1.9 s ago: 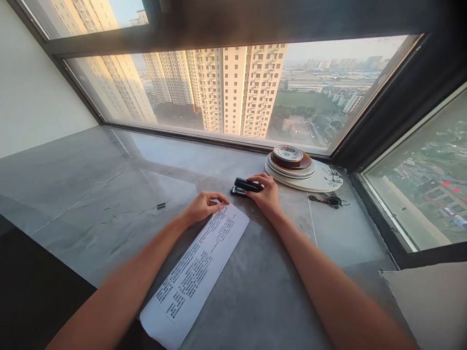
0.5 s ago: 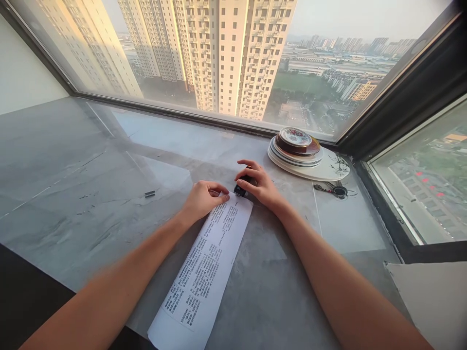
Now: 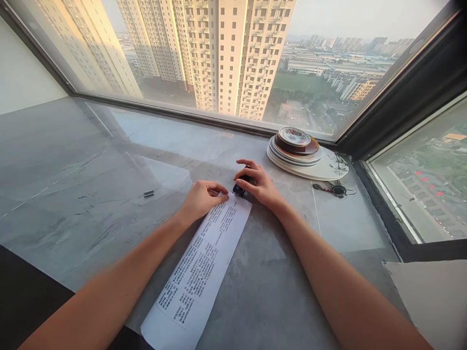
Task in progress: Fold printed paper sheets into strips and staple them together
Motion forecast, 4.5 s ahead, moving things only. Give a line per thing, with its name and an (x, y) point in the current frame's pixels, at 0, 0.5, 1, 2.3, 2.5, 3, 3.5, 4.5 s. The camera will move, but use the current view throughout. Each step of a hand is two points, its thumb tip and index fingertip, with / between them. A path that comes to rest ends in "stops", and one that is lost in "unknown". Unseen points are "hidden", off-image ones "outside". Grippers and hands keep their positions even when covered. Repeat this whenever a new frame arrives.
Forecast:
folded printed paper strip: (202, 265) (204, 266) (207, 264) (235, 236) (235, 231) (229, 239) (216, 221) (224, 229)
black stapler: (242, 187) (241, 187) (242, 182) (250, 176) (250, 175) (251, 176) (252, 169) (246, 174)
left hand: (231, 197)/(228, 195) (231, 197)/(228, 195) (230, 197)/(227, 193) (208, 188)/(222, 185) (212, 201)/(217, 192) (203, 224)/(199, 212) (199, 213)/(181, 214) (172, 193)/(172, 191)
right hand: (236, 181)/(235, 183) (235, 182)/(235, 183) (237, 177)/(236, 179) (260, 161)/(257, 170) (258, 161)/(257, 169) (249, 167)/(252, 162) (256, 165)/(258, 161) (244, 178)/(244, 168)

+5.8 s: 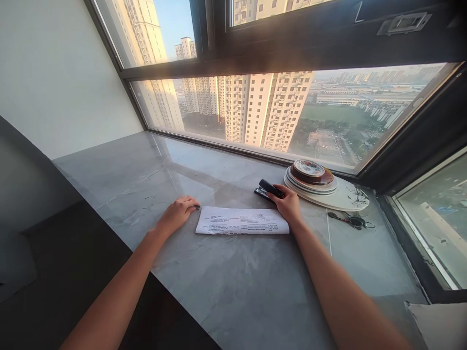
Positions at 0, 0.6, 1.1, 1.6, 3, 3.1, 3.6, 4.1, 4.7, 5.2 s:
black stapler: (269, 191) (269, 192) (272, 190) (258, 198) (254, 195) (254, 195) (268, 188) (274, 186) (268, 186) (261, 194)
long strip of staples: (198, 207) (220, 239) (248, 279) (254, 280) (254, 280) (254, 280) (254, 280) (254, 280) (249, 225) (229, 185)
short strip of staples: hidden hidden hidden hidden (235, 190) (234, 192) (208, 200) (182, 207) stops
left hand: (194, 207)/(201, 207) (185, 252)/(191, 251) (241, 251)/(245, 248) (238, 207)/(239, 207) (231, 190)/(236, 191) (230, 190)/(235, 192) (201, 193)/(203, 192) (218, 228)/(225, 224) (249, 230)/(248, 226) (230, 183)/(230, 181)
right hand: (267, 192)/(270, 187) (267, 192)/(271, 186) (271, 190)/(275, 184) (260, 200)/(258, 191) (266, 198)/(252, 194) (266, 198)/(253, 194) (268, 193)/(271, 185) (273, 190)/(277, 184) (268, 193)/(272, 184) (263, 200)/(262, 190)

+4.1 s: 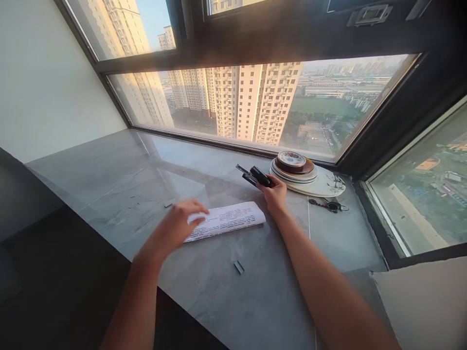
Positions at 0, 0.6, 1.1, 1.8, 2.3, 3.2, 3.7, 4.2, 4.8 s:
black stapler: (258, 178) (253, 178) (246, 186) (246, 186) (246, 187) (249, 185) (244, 198) (244, 187) (261, 176)
long strip of staples: (239, 266) (231, 216) (215, 179) (215, 180) (223, 184) hidden hidden hidden hidden
left hand: (203, 221)/(209, 217) (231, 220)/(230, 217) (215, 177)/(216, 175) (222, 179)/(220, 176) (227, 186)/(228, 185) (226, 186)/(230, 181) (235, 207)/(237, 189) (238, 193)/(237, 189) (254, 214)/(255, 204)
right hand: (257, 182)/(261, 176) (252, 185)/(256, 177) (247, 192)/(247, 183) (247, 193)/(247, 183) (246, 193)/(246, 183) (251, 191)/(251, 182) (246, 203)/(242, 194) (245, 194)/(247, 181) (271, 173)/(272, 174)

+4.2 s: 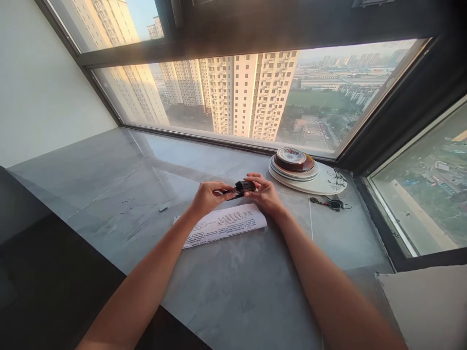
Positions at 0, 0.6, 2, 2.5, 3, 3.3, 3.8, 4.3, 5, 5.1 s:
folded printed paper strip: (222, 225) (217, 231) (193, 245) (198, 243) (211, 253) (219, 256) (216, 260) (216, 263) (214, 270) (214, 270)
black stapler: (243, 188) (260, 175) (239, 187) (243, 186) (244, 186) (245, 185) (245, 185) (245, 185) (236, 195) (235, 195)
left hand: (237, 196)/(236, 191) (255, 218)/(255, 207) (238, 214)/(225, 200) (229, 200)/(222, 194) (226, 197)/(224, 193) (226, 196)/(225, 194) (228, 198)/(228, 197) (230, 201)/(230, 201) (232, 206)/(228, 202) (232, 206)/(228, 203)
right hand: (245, 196)/(246, 182) (271, 173)/(272, 173) (246, 184)/(240, 181) (251, 186)/(242, 178) (250, 183)/(248, 183) (242, 189)/(242, 192) (237, 200)/(237, 199) (238, 194)/(239, 194) (236, 193)/(233, 192) (235, 194)/(232, 192)

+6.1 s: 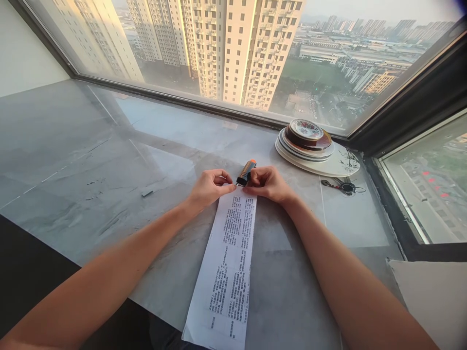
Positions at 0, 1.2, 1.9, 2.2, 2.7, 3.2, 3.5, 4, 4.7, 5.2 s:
folded printed paper strip: (228, 261) (212, 265) (215, 265) (216, 264) (217, 264) (214, 266) (207, 262) (210, 251) (213, 255) (253, 233)
black stapler: (246, 174) (242, 182) (242, 182) (242, 181) (242, 180) (242, 177) (243, 178) (255, 167) (257, 166) (263, 165)
left hand: (239, 186)/(232, 185) (235, 192)/(231, 190) (236, 192)/(233, 190) (235, 192)/(232, 190) (235, 192)/(233, 189) (234, 191)/(233, 189) (235, 191)/(232, 188) (223, 178)/(235, 177) (216, 197)/(238, 199) (222, 195)/(234, 192)
right hand: (243, 190)/(265, 185) (241, 178)/(235, 177) (240, 181)/(232, 180) (238, 183)/(232, 180) (238, 185)/(231, 183) (235, 192)/(229, 190) (239, 180)/(236, 171) (251, 166)/(251, 157) (253, 165)/(253, 156) (260, 161)/(264, 152)

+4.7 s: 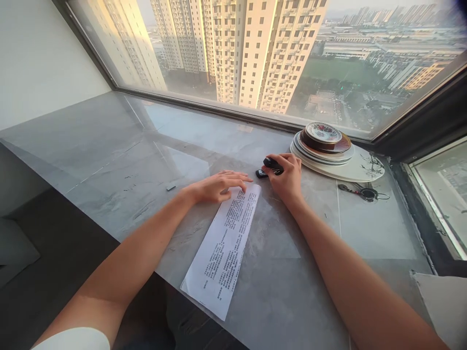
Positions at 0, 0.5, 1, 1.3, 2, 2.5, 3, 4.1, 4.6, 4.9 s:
folded printed paper strip: (225, 245) (263, 229) (262, 218) (253, 210) (251, 206) (239, 184) (238, 191) (228, 188) stops
black stapler: (270, 167) (276, 166) (278, 165) (278, 165) (278, 165) (287, 165) (289, 164) (270, 172) (271, 185) (271, 186)
left hand: (230, 194)/(251, 196) (236, 192)/(247, 190) (234, 207)/(252, 187) (229, 203)/(245, 181) (227, 202)/(241, 178) (221, 188)/(224, 165) (223, 184)/(229, 179) (231, 176)/(230, 164) (233, 183)/(227, 163) (226, 167)/(225, 167)
right hand: (266, 166)/(266, 158) (273, 163)/(277, 154) (274, 163)/(279, 154) (275, 163)/(279, 154) (274, 163)/(278, 155) (285, 162)/(291, 154) (290, 164)/(295, 154) (284, 158)/(272, 165) (278, 161)/(274, 177) (278, 162)/(274, 177)

